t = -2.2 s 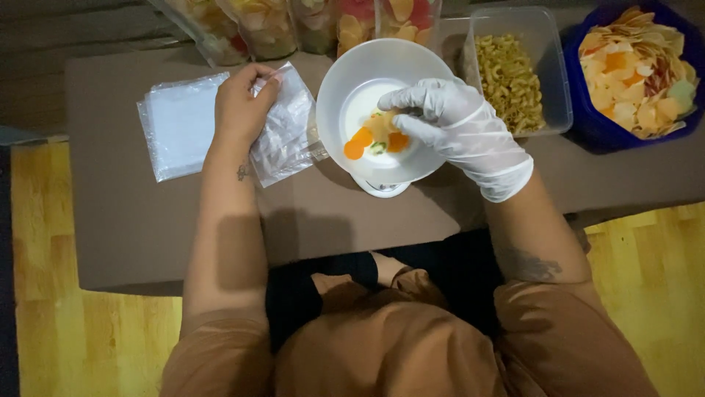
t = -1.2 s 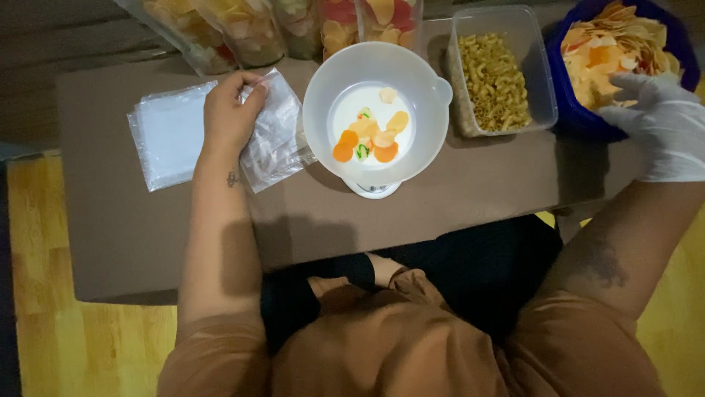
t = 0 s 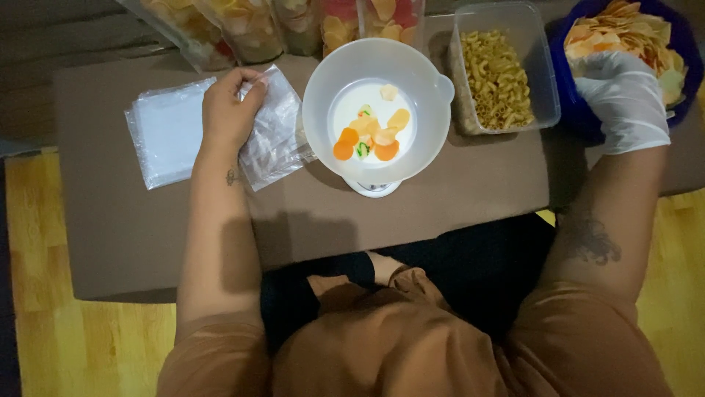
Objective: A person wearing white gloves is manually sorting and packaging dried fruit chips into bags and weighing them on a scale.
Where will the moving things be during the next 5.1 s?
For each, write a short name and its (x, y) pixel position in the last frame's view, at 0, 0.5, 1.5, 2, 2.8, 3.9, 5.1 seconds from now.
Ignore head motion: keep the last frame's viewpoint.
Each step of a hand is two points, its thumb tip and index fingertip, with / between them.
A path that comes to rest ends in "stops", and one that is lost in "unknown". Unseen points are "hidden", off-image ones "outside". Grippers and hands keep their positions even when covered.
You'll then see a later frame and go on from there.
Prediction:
pinch of orange chips: hidden (590, 60) (422, 102) (383, 122) (386, 130) stops
right hand: (565, 77)/(574, 70) (576, 67)/(586, 64) (420, 105)/(411, 95) (392, 121)/(367, 98) (629, 55)/(694, 19) (618, 44)/(638, 27) unknown

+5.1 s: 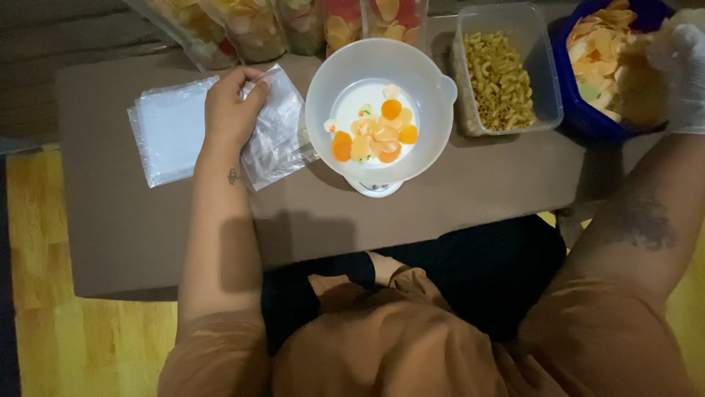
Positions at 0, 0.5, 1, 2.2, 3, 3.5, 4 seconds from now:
handful of pale yellow chips: hidden (597, 31) (374, 117) (362, 118) stops

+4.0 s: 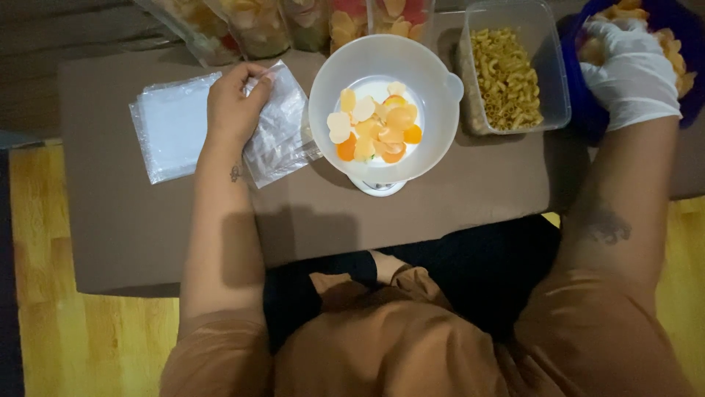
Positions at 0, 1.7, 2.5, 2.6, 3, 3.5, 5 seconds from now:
small clear plastic bag: (278, 127) (278, 127) (278, 127) (277, 125) (268, 103) (216, 79) (271, 166)
handful of mixed colourful chips: hidden (622, 32) (369, 123) (356, 157) stops
left hand: (270, 77)/(271, 81) (267, 77)/(270, 81) (268, 76)/(272, 80) (267, 76)/(271, 79) (231, 61)/(239, 65) (137, 54)/(173, 56) (221, 121)/(236, 142)
right hand: (580, 63)/(589, 26) (598, 12)/(627, 7) (388, 112)/(369, 96) (396, 109)/(371, 95) (384, 104)/(383, 112) (331, 116)/(315, 97) (296, 114)/(302, 126)

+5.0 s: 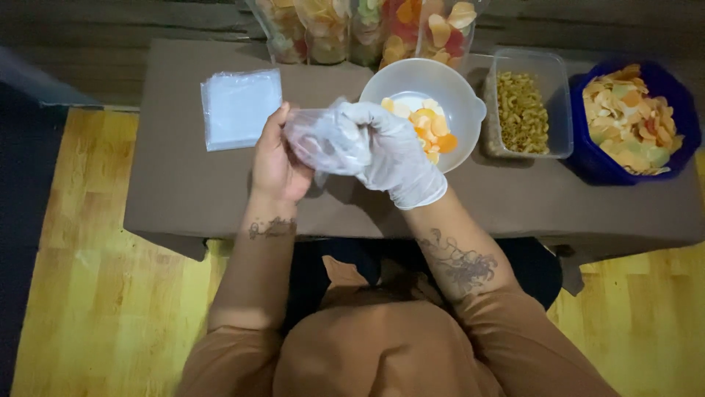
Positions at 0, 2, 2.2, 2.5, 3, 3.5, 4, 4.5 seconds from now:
small clear plastic bag: (325, 140) (322, 108) (314, 90) (321, 95) (335, 90) (343, 85) (350, 88) (339, 98)
left hand: (294, 97)/(301, 116) (293, 133)/(304, 98) (254, 102)/(269, 91) (294, 80)/(298, 69) (309, 70)/(321, 64) (318, 65)/(327, 74) (322, 106)/(342, 92) (348, 74)/(352, 45)
right hand: (351, 104)/(354, 115) (340, 101)/(369, 118) (357, 114)/(331, 110) (377, 102)/(348, 113) (356, 86)/(357, 83) (367, 94)/(354, 47) (375, 97)/(359, 75) (373, 92)/(365, 71)

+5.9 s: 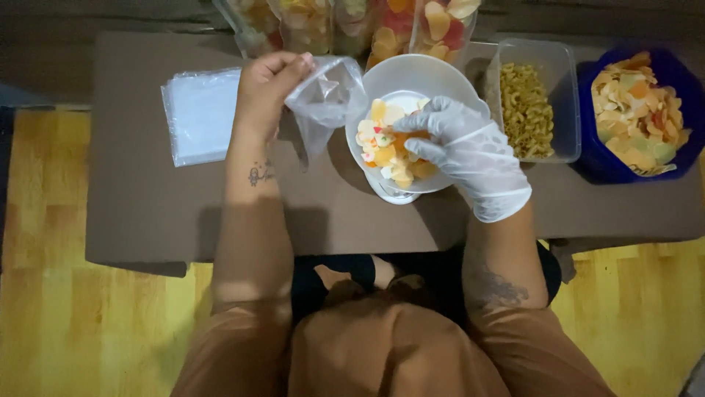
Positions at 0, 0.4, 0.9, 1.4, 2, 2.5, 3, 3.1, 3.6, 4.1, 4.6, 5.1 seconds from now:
small clear plastic bag: (324, 104) (328, 104) (339, 102) (330, 109) (327, 112) (327, 111) (324, 111) (319, 98) (331, 98) (327, 108) (324, 103) (327, 102)
pinch of cream-coloured chips: hidden hidden hidden (427, 116) (339, 101) (340, 114) (331, 145) hidden hidden hidden hidden hidden
left hand: (308, 61)/(313, 65) (313, 60)/(313, 73) (316, 67)/(319, 68) (322, 68)/(321, 70) (322, 66)/(322, 71) (310, 69)/(321, 70) (306, 71)/(316, 66) (299, 64)/(308, 66) (310, 65)/(313, 68) (315, 68)/(313, 69) (312, 62)/(312, 66) (317, 59)/(315, 62)
right hand: (413, 142)/(397, 126) (413, 133)/(404, 120) (413, 136)/(410, 105) (417, 112)/(411, 104) (358, 84)/(356, 66) (364, 126)/(361, 116) (363, 92)/(344, 114) (364, 100)/(367, 101) (391, 101)/(374, 56) (397, 149)/(389, 127) (405, 81)/(411, 62) (383, 133)/(377, 106)

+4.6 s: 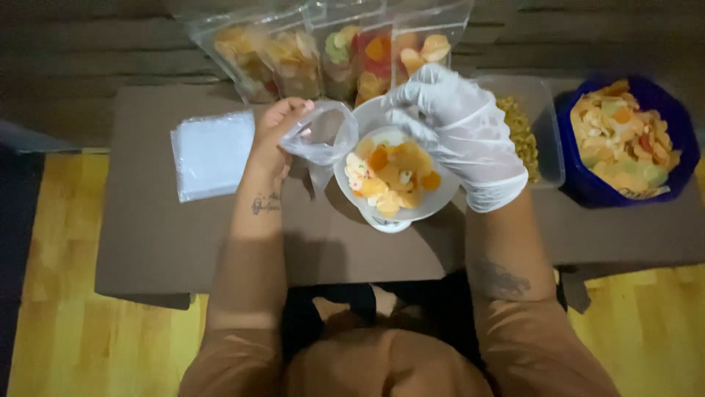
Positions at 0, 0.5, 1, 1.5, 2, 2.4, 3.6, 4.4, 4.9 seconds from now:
small clear plastic bag: (319, 140) (321, 139) (319, 135) (323, 145) (292, 130) (305, 128) (315, 143) stops
pinch of orange chips: hidden hidden hidden (346, 137) (315, 175) hidden hidden hidden hidden
pinch of yellow chips: hidden hidden hidden hidden hidden hidden hidden (385, 164) (353, 129)
left hand: (307, 105)/(307, 107) (311, 101)/(309, 104) (306, 99)/(307, 105) (323, 108)/(321, 113) (283, 85)/(287, 95) (282, 90)/(288, 91) (309, 101)/(312, 103) (297, 94)/(300, 95) (308, 99)/(311, 104)
right hand: (387, 118)/(392, 101) (376, 165)/(369, 140) (380, 113)/(377, 97) (361, 134)/(355, 122) (368, 121)/(364, 109) (386, 172)/(382, 158) (375, 115)/(359, 91) (384, 169)/(390, 166) (355, 135)/(359, 132)

